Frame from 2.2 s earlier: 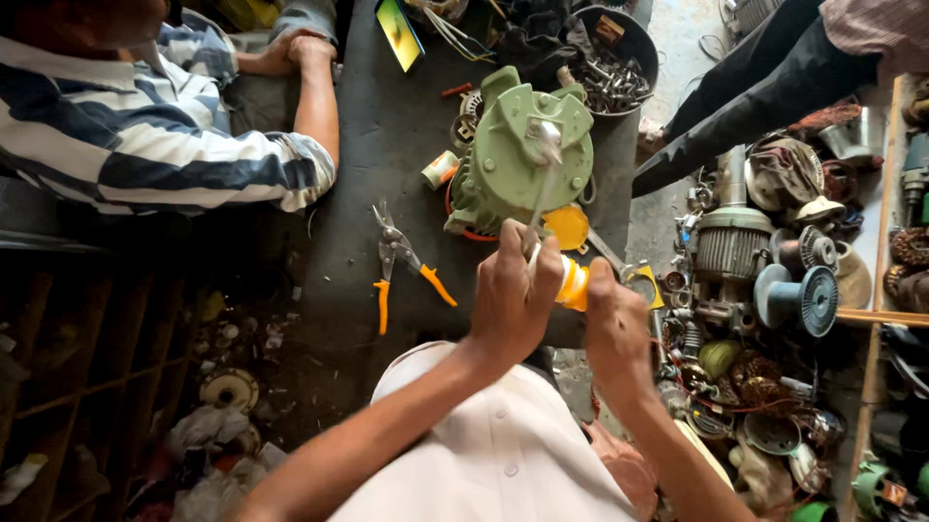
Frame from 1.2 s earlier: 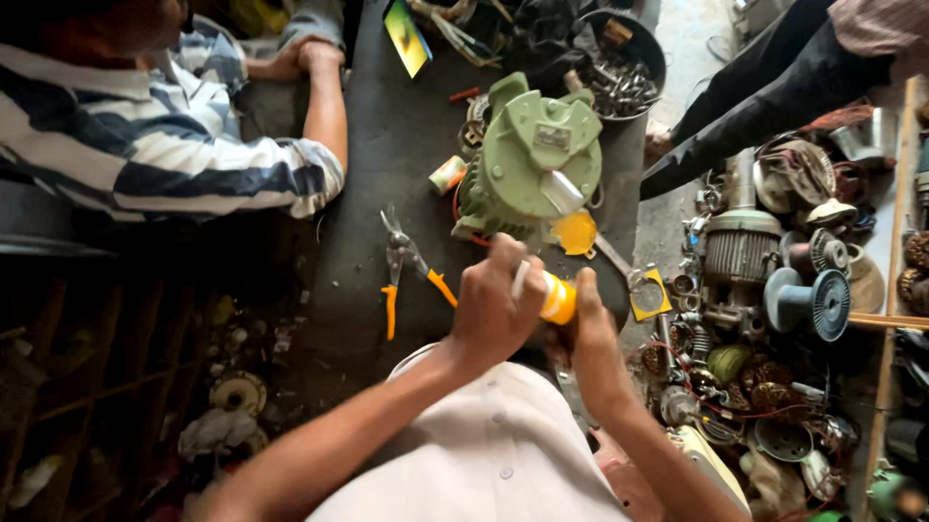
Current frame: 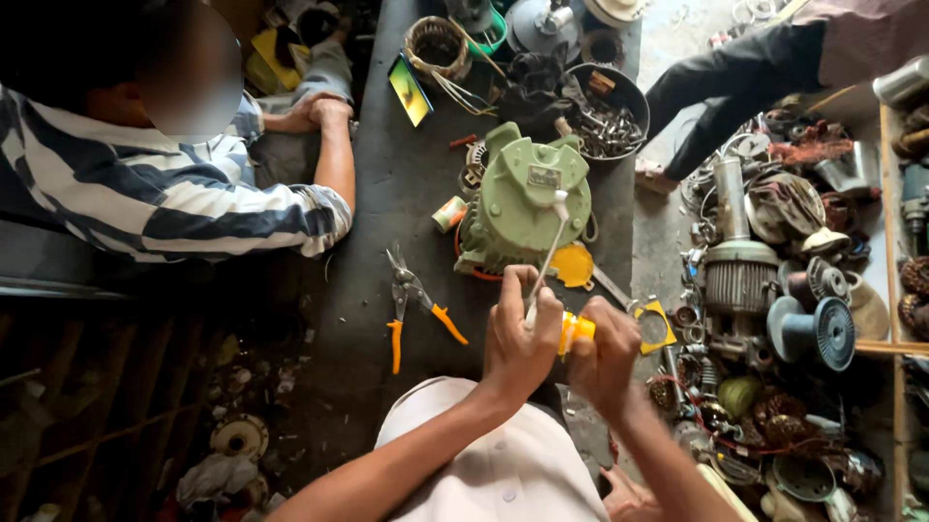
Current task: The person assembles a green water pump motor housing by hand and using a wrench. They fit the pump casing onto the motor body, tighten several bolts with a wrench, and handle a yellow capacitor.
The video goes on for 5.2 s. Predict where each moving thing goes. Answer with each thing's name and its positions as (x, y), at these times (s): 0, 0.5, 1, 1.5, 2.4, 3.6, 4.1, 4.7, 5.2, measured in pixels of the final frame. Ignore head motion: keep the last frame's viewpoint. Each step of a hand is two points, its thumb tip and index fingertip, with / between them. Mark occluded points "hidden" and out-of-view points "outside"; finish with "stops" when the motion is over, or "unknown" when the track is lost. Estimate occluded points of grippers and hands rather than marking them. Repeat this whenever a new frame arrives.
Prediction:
silver offset ring wrench: (544, 268) (533, 270) (533, 308) (561, 257) (414, 328) (270, 388) outside outside (428, 367)
small white bottle with yellow cap: (572, 334) (539, 336) (554, 326) (574, 331) (449, 345) (325, 362) outside outside hidden
left hand: (547, 293)/(539, 287) (524, 298)/(531, 297) (544, 298)/(533, 300) (556, 282)/(549, 296) (453, 373)/(425, 345) (312, 378)/(275, 379) outside outside (433, 366)/(412, 342)
right hand: (580, 332)/(589, 333) (564, 316)/(548, 337) (586, 306)/(549, 323) (577, 323)/(589, 313) (462, 305)/(471, 321) (355, 358)/(338, 324) unknown

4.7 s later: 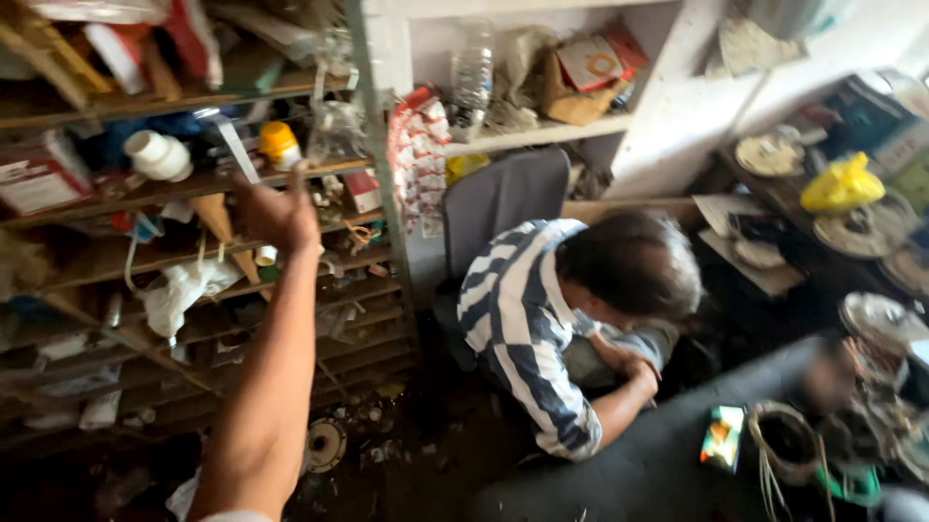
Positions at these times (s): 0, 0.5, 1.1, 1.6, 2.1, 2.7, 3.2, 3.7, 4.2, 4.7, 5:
silver offset ring wrench: (250, 170) outside outside outside outside outside outside outside outside outside outside
left hand: (303, 163)/(239, 174) outside outside outside outside outside outside outside outside outside outside
right hand: (514, 510)/(521, 484) outside outside outside outside outside outside outside outside outside outside

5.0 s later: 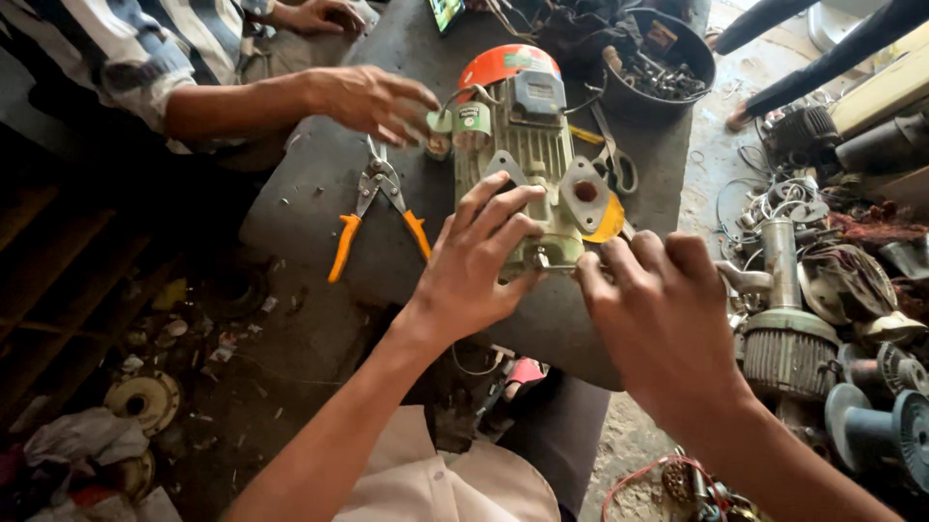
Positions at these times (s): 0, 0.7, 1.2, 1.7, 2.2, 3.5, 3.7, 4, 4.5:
silver offset ring wrench: (650, 273) (616, 277) (666, 304) (595, 258) (645, 275) (521, 286) (651, 267) (571, 298) (620, 311)
left hand: (533, 266)/(535, 232) (532, 265)/(534, 228) (535, 292)/(537, 206) (530, 270)/(539, 205) (532, 261)/(537, 209) (535, 265)/(532, 216) (530, 264)/(534, 219) (536, 266)/(538, 223) (528, 264)/(536, 215)
right hand: (605, 294)/(595, 266) (588, 282)/(587, 269) (636, 295)/(616, 296) (556, 275)/(559, 269) (614, 268)/(602, 266) (520, 293)/(524, 272) (648, 255)/(630, 260) (589, 295)/(576, 290) (597, 298)/(594, 291)

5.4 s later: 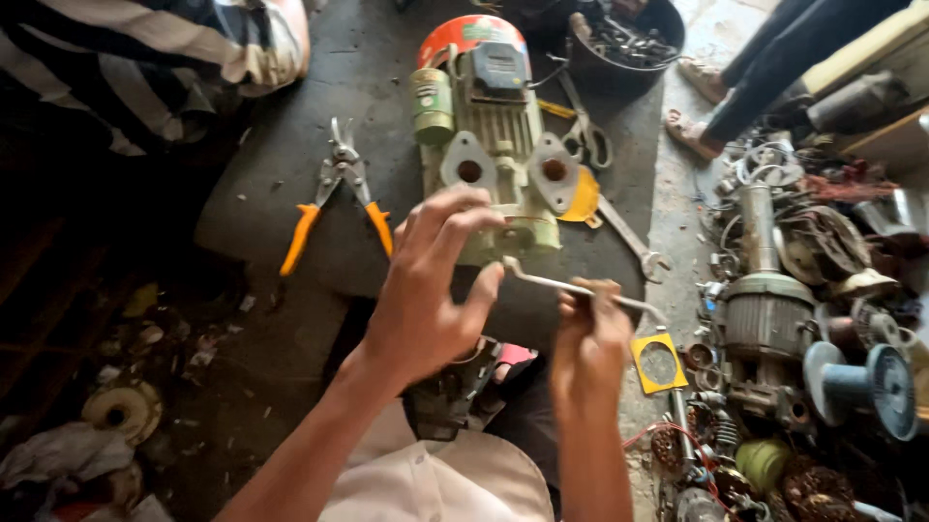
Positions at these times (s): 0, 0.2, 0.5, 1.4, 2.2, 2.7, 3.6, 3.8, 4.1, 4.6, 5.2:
silver offset ring wrench: (586, 291) (640, 322) (661, 341) (635, 348) (572, 273) (444, 270) (613, 251) (626, 255) (586, 230) (445, 244) (630, 258)
left hand: (493, 274)/(496, 236) (485, 433)/(492, 392) outside outside (511, 267)/(476, 184) (509, 238)/(483, 182) (509, 236)/(475, 177) (512, 242)/(479, 177) (513, 243)/(471, 177) (525, 243)/(486, 193) (520, 249)/(469, 182)
right hand: (616, 287)/(595, 285) (667, 318)/(648, 314) (690, 347)/(665, 344) (662, 346)/(639, 344) (544, 267)/(552, 272) (462, 310)/(443, 255) (640, 247)/(623, 245) (644, 256)/(631, 246) (564, 241)/(553, 234) (478, 287)/(441, 233) (637, 254)/(634, 248)

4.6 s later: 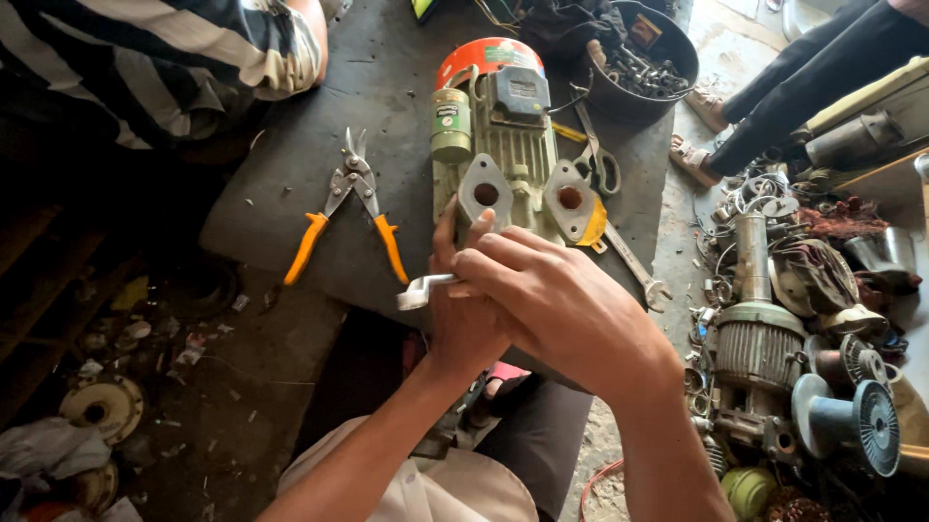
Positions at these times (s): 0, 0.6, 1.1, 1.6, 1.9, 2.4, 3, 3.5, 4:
silver offset ring wrench: (462, 278) (640, 295) (441, 285) (631, 276) (645, 294) (441, 282) (612, 282) (511, 250) (552, 245)
left hand: (536, 275)/(501, 224) (530, 279)/(485, 214) (519, 281)/(487, 225) (517, 273)/(481, 219) (527, 286)/(489, 213) (523, 275)/(491, 221) (518, 267)/(488, 212) (520, 283)/(490, 218) (514, 273)/(488, 220)
right hand: (492, 322)/(458, 269) (647, 292)/(643, 285) (465, 332)/(442, 288) (648, 275)/(629, 264) (633, 291)/(620, 283) (468, 321)/(449, 284) (636, 290)/(628, 283) (530, 276)/(518, 248) (555, 262)/(541, 244)

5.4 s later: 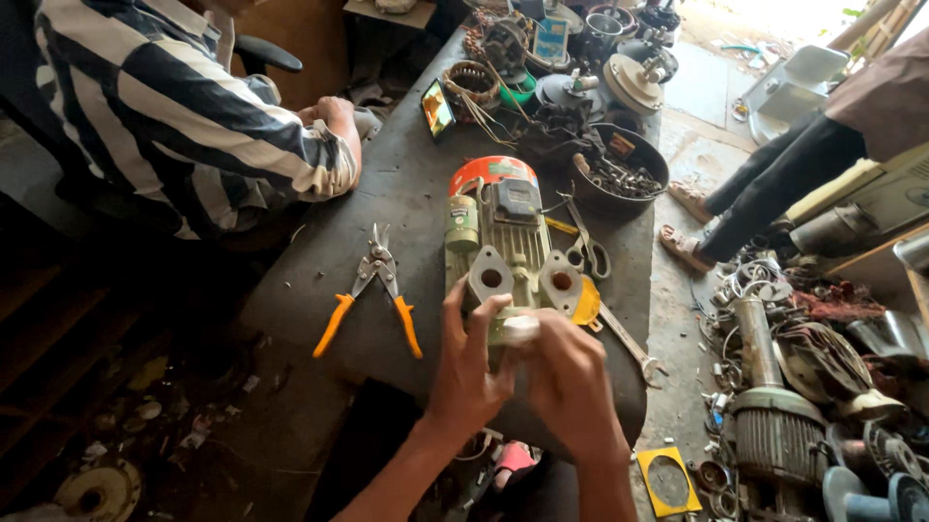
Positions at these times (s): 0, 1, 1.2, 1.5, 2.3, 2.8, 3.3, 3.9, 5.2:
silver offset ring wrench: (515, 335) (481, 326) (496, 322) (541, 311) (606, 323) (618, 334) (626, 401) (595, 420) (588, 378)
left hand: (517, 340)/(502, 292) (502, 324)/(496, 312) (506, 316)/(494, 311) (518, 335)/(501, 292) (519, 342)/(503, 294) (521, 342)/(503, 295) (514, 397)/(505, 357) (515, 391)/(515, 377) (531, 360)/(542, 358)
right hand: (535, 349)/(524, 329) (440, 311)/(446, 324) (458, 286)/(465, 317) (558, 276)/(540, 310) (720, 312)/(654, 344) (749, 315)/(683, 352) (764, 385)/(710, 426) (606, 427)/(607, 417) (583, 389)/(582, 366)

